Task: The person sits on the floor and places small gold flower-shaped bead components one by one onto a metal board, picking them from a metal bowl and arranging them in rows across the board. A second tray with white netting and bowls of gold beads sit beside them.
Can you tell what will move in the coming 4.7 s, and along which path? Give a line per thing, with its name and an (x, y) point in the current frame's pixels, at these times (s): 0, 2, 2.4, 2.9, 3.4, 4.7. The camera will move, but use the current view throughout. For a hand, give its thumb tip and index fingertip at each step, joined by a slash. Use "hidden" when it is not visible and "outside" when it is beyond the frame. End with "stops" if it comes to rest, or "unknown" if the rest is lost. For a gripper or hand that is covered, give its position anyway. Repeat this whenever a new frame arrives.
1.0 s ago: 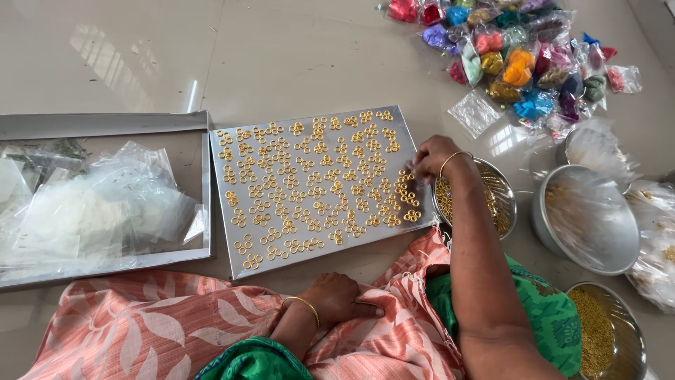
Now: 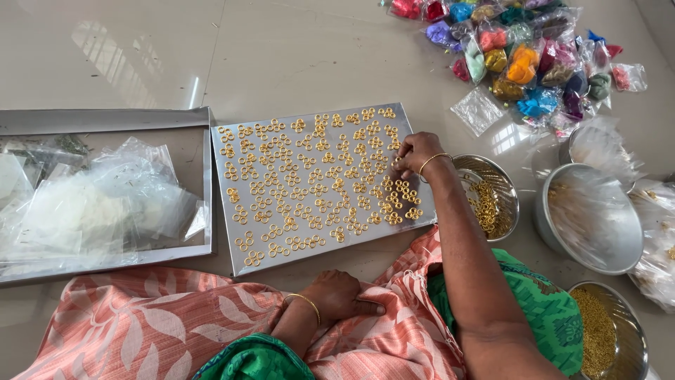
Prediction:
small gold flower-shaped bead component: hidden hidden hidden (423, 172) (409, 196) (414, 206)
left hand: (383, 316)/(351, 306) (385, 314)/(354, 302) (386, 306)/(356, 294) (385, 302)/(355, 291) (388, 309)/(356, 297) (389, 315)/(356, 303)
right hand: (397, 164)/(400, 157) (432, 178)/(428, 171) (418, 178)/(410, 164) (427, 173)/(419, 166) (411, 196)/(414, 189) (414, 202)/(417, 198)

